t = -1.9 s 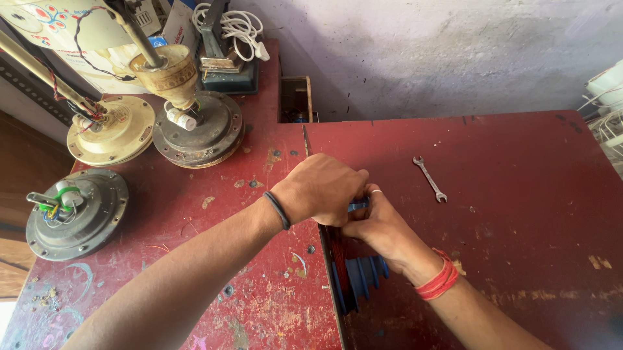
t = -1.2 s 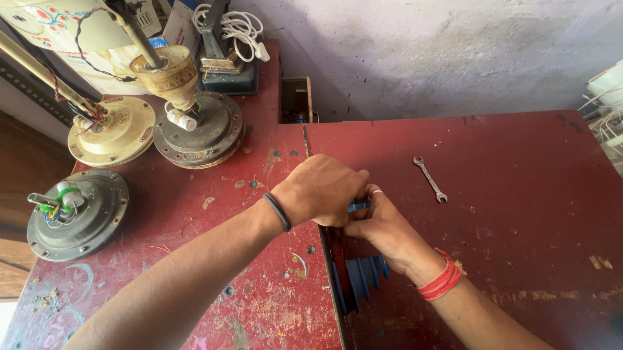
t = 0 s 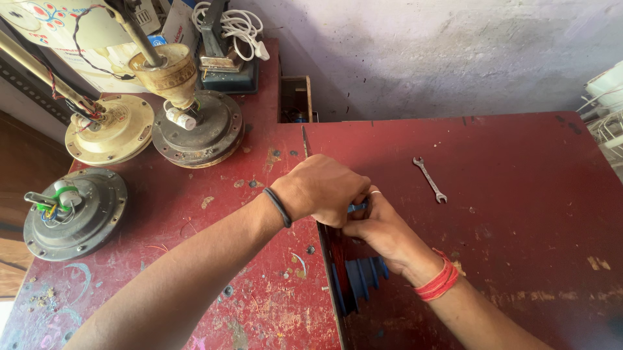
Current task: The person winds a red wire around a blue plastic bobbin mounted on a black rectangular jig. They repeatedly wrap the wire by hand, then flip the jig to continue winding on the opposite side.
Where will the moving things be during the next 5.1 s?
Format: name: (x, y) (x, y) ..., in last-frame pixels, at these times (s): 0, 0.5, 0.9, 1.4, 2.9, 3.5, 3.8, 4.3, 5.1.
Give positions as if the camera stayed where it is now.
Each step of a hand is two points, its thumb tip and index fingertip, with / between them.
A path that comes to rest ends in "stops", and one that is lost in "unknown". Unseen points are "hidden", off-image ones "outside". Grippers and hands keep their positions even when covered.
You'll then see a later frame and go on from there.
left hand: (338, 220)/(353, 200) (346, 218)/(351, 196) (347, 217)/(355, 195) (342, 218)/(354, 197) (341, 216)/(351, 196) (343, 219)/(353, 201) (345, 206)/(341, 206) (327, 225)/(326, 227) (320, 231)/(313, 232)
right hand: (347, 230)/(349, 197) (344, 225)/(350, 192) (344, 227)/(347, 193) (344, 226)/(352, 192) (348, 231)/(349, 192) (348, 231)/(351, 198) (351, 231)/(352, 197) (346, 228)/(351, 200) (340, 229)/(342, 211)

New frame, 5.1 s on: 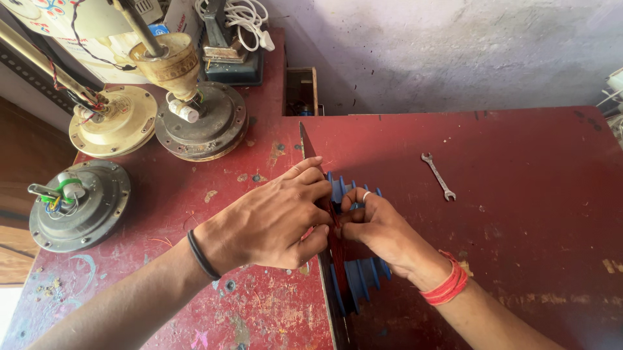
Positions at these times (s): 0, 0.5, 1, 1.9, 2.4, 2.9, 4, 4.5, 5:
left hand: (320, 235)/(313, 235) (320, 236)/(325, 230) (321, 233)/(321, 234) (321, 235)/(318, 235) (322, 234)/(320, 235) (320, 234)/(320, 235) (323, 233)/(320, 237) (324, 234)/(323, 235) (320, 233)/(314, 239)
right hand: (341, 232)/(344, 213) (343, 230)/(348, 212) (341, 230)/(349, 212) (342, 227)/(353, 210) (342, 229)/(352, 210) (340, 228)/(349, 208) (337, 226)/(349, 208) (338, 229)/(345, 208) (335, 228)/(338, 200)

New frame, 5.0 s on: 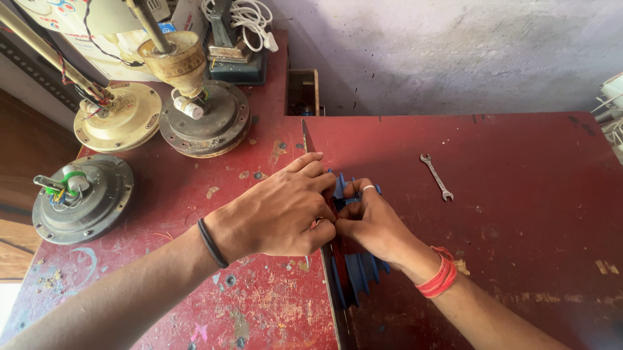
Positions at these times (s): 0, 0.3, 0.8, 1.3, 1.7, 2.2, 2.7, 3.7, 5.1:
left hand: (325, 225)/(319, 232) (325, 228)/(323, 233) (326, 231)/(325, 232) (330, 228)/(326, 230) (330, 229)/(329, 229) (329, 227)/(329, 230) (330, 227)/(328, 230) (329, 227)/(332, 230) (331, 226)/(336, 231)

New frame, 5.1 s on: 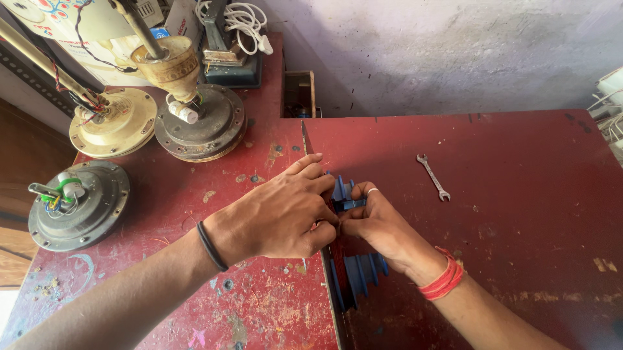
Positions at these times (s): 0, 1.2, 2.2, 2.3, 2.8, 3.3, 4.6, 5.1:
left hand: (326, 228)/(332, 233) (325, 230)/(305, 230) (323, 230)/(322, 234) (324, 229)/(320, 235) (328, 230)/(317, 234) (328, 229)/(308, 233) (331, 232)/(321, 238) (329, 229)/(297, 234)
right hand: (346, 226)/(349, 197) (345, 228)/(337, 229) (342, 231)/(363, 218) (341, 230)/(361, 217) (342, 231)/(359, 215) stops

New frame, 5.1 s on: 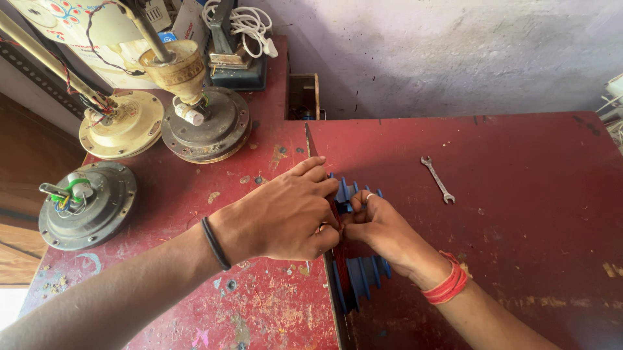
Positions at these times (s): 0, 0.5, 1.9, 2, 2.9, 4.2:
left hand: (329, 229)/(297, 234) (328, 231)/(316, 238) (329, 229)/(321, 233) (328, 229)/(321, 233) (331, 231)/(328, 236) (329, 231)/(308, 233)

